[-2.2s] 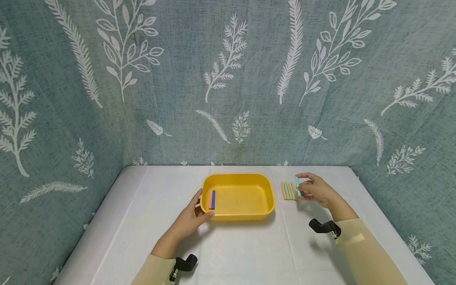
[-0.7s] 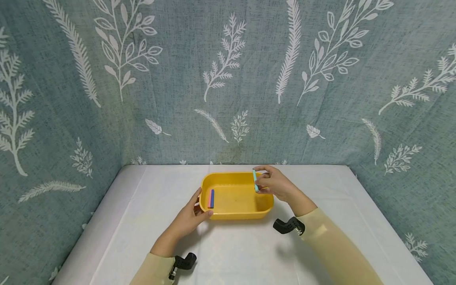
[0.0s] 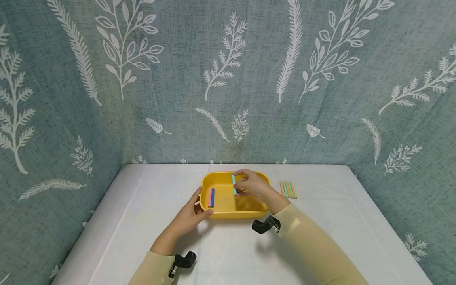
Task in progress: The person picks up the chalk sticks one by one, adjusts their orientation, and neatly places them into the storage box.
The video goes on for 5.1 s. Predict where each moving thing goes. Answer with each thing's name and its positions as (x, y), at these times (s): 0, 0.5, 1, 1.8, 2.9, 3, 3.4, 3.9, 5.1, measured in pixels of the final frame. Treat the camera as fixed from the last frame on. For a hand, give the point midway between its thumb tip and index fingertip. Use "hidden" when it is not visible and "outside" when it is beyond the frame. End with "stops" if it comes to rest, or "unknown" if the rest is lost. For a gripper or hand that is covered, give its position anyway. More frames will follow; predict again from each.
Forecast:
mint green chalk stick: (234, 184) (226, 188) (223, 192) (222, 196) (215, 196) stops
right hand: (227, 180) (219, 185) (216, 189) (215, 193) (216, 189) (218, 188) (224, 183) (237, 179) (279, 178)

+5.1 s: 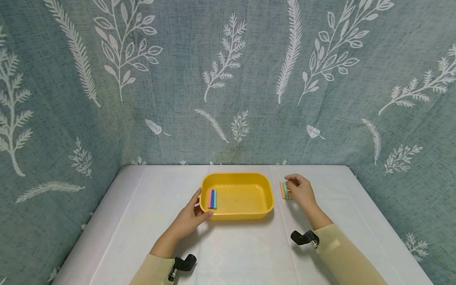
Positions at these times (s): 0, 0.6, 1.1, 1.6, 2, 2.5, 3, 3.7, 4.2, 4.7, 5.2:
orange chalk stick: (294, 190) (294, 190) (294, 190) (294, 190) (294, 190) (297, 191) (297, 188) (288, 182) (267, 182) (251, 182) (233, 188)
right hand: (279, 179) (288, 182) (287, 184) (285, 185) (287, 186) (289, 185) (290, 183) (280, 176) (259, 176) (244, 176) (226, 183)

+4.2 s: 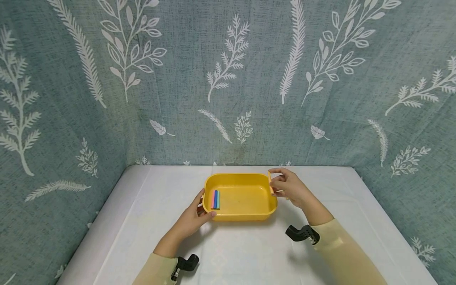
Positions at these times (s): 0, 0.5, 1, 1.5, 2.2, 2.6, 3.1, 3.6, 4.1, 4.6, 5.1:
orange chalk stick: (271, 183) (254, 183) (236, 189) (231, 195) (229, 199) (227, 201) (227, 201) (222, 202) stops
right hand: (263, 177) (247, 176) (230, 184) (224, 191) (221, 195) (220, 196) (221, 196) (223, 195) (233, 190) (248, 187) (264, 185)

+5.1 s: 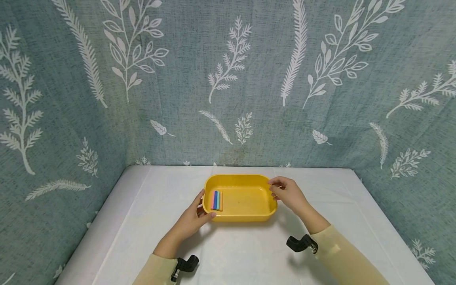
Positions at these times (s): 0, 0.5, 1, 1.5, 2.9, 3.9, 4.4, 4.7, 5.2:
mint green chalk stick: (294, 193) (294, 193) (294, 193) (294, 193) (298, 192) (295, 186) (283, 181) (275, 179) (256, 181)
right hand: (263, 185) (278, 186) (287, 185) (289, 187) (290, 188) (287, 179) (276, 174) (268, 173) (249, 175)

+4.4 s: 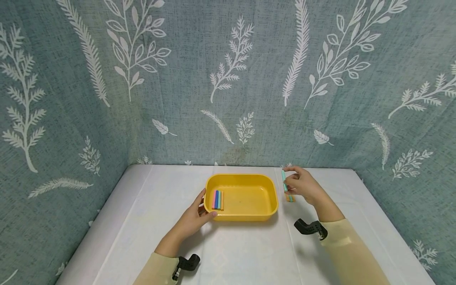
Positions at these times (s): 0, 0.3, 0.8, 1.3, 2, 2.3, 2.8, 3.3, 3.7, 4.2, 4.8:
mint green chalk stick: (284, 180) (276, 178) (257, 181) (243, 185) (233, 192) (232, 196) (230, 198) (229, 200) stops
right hand: (277, 174) (270, 172) (250, 174) (236, 179) (226, 188) (225, 191) (223, 193) (222, 195) (222, 197) (223, 192) (232, 187)

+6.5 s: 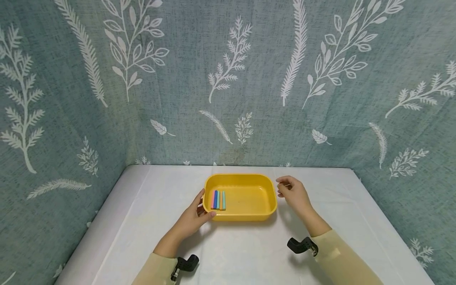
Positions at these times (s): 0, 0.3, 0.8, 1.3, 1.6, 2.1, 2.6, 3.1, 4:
right hand: (271, 182) (278, 182) (284, 184) (284, 185) (283, 185) (283, 188) (286, 188) (287, 189) (279, 182)

